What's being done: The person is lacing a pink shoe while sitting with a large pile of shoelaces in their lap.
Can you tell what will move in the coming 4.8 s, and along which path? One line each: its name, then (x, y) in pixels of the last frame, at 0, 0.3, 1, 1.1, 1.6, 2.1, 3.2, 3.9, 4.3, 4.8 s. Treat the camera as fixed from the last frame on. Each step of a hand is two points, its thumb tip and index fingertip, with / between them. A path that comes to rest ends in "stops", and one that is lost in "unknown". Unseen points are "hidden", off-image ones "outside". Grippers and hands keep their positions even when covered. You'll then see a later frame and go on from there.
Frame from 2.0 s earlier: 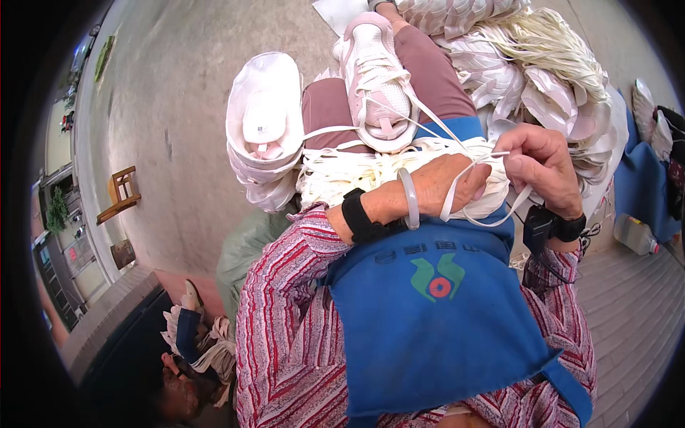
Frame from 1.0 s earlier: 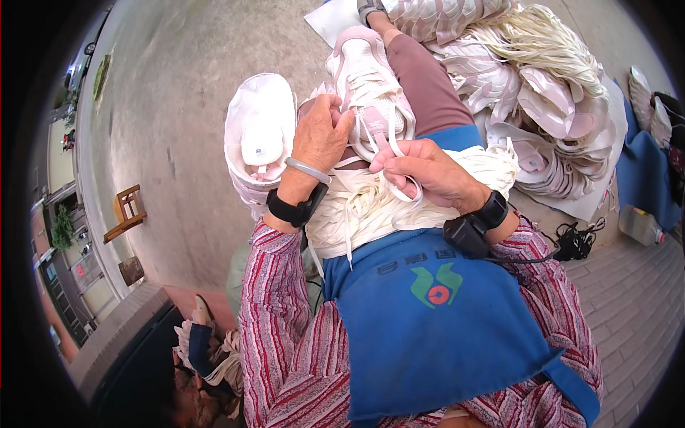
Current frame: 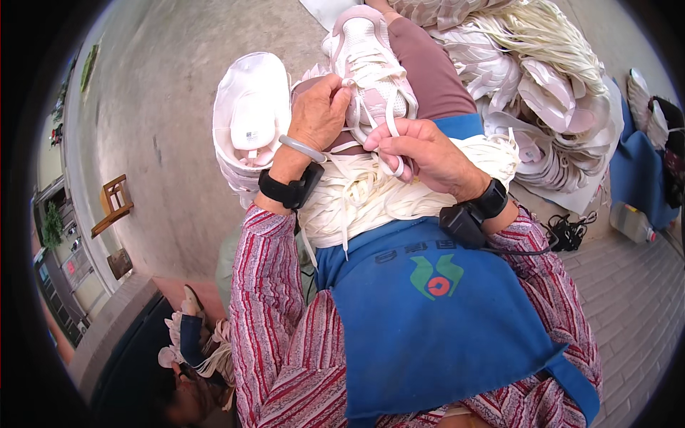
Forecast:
white shoelace: (381, 107) (377, 100) (373, 104) (369, 103) (365, 93) (367, 92) (345, 99) (379, 115) (376, 115) (371, 109)
left hand: (347, 88)/(339, 95) (326, 72)/(321, 78) (332, 97)/(342, 119) (351, 107)/(368, 131) (376, 115)/(386, 128) (368, 120)/(377, 133) (307, 97)/(333, 109) (394, 186)/(390, 213) (412, 203)/(401, 223) (359, 136)/(381, 141)
right hand: (383, 144)/(367, 147) (386, 136)/(369, 138) (363, 152)/(351, 162) (350, 163)/(350, 169) (412, 80)/(412, 74) (392, 50)/(392, 45) (419, 71)/(416, 76) (394, 126)/(379, 131) (395, 129)/(390, 123) (386, 147)/(379, 154)

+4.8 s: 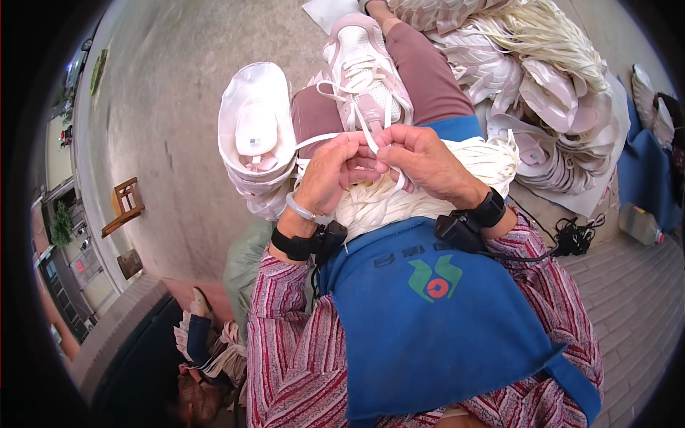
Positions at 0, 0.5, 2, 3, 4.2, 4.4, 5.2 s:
white shoelace: (368, 113) (366, 110) (366, 103) (369, 97) stops
left hand: (358, 140)/(380, 144) (340, 118)/(354, 123) (308, 148)/(313, 143) (333, 122)/(329, 122) (340, 111)/(339, 113) (342, 110)/(339, 112) (348, 110)/(344, 113)
right hand: (383, 149)/(377, 157) (403, 132)/(399, 133) (454, 126)/(449, 120) (416, 89)/(416, 87) (413, 90)/(417, 92) (410, 92)/(415, 94) (408, 108)/(420, 94)

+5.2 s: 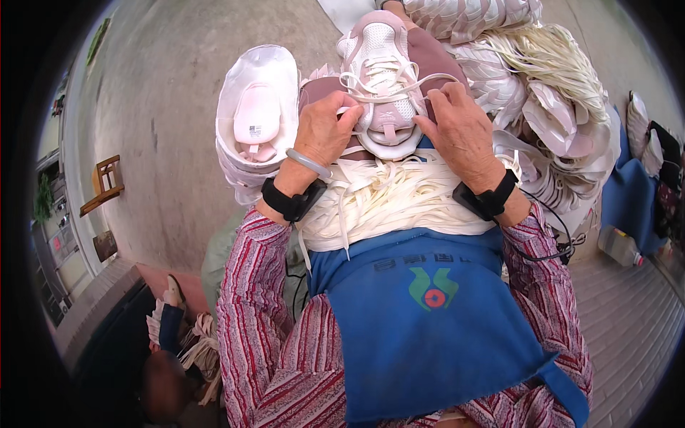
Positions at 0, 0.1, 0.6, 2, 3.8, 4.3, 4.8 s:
white shoelace: (385, 93) (386, 93) (384, 88) (368, 90) (382, 81) stops
right hand: (421, 116)/(436, 103) (422, 115)/(436, 109) (424, 107)/(430, 102) (383, 78)/(384, 65) (372, 120)/(369, 111) stops

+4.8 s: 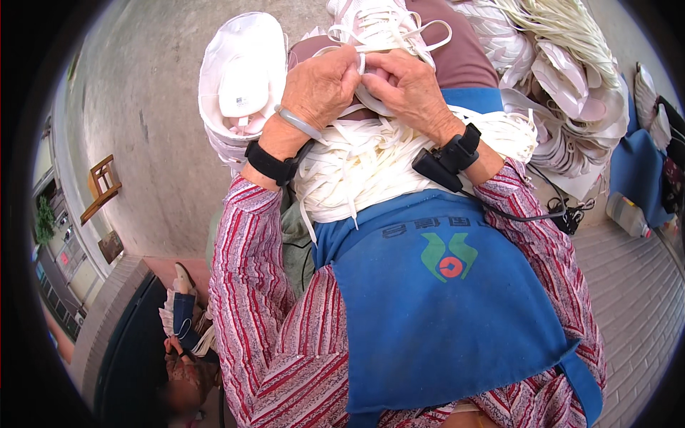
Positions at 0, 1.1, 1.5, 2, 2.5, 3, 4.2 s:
pink and white shoe upper: (379, 41) (383, 37) (376, 38) (376, 31) (381, 30) (378, 36) (386, 82)
white shoelace: (377, 34) (384, 36) (369, 30) (367, 36) (341, 25) hidden hidden
white and pink unlaced shoe upper: (244, 75) (244, 75) (244, 75) (244, 75) (244, 75) (256, 63) (365, 30)
left hand: (354, 64)/(346, 66) (357, 24)/(352, 14) (339, 52)/(333, 56) (427, 112)/(409, 103) (406, 67)/(390, 77) (193, 94)/(216, 95) (357, 73)/(340, 33)
right hand: (368, 78)/(363, 63) (440, 59)/(438, 50) (409, 20)/(410, 15) (423, 22)/(428, 11) (431, 38)/(424, 26) (409, 65)/(404, 46) (408, 50)/(413, 43)

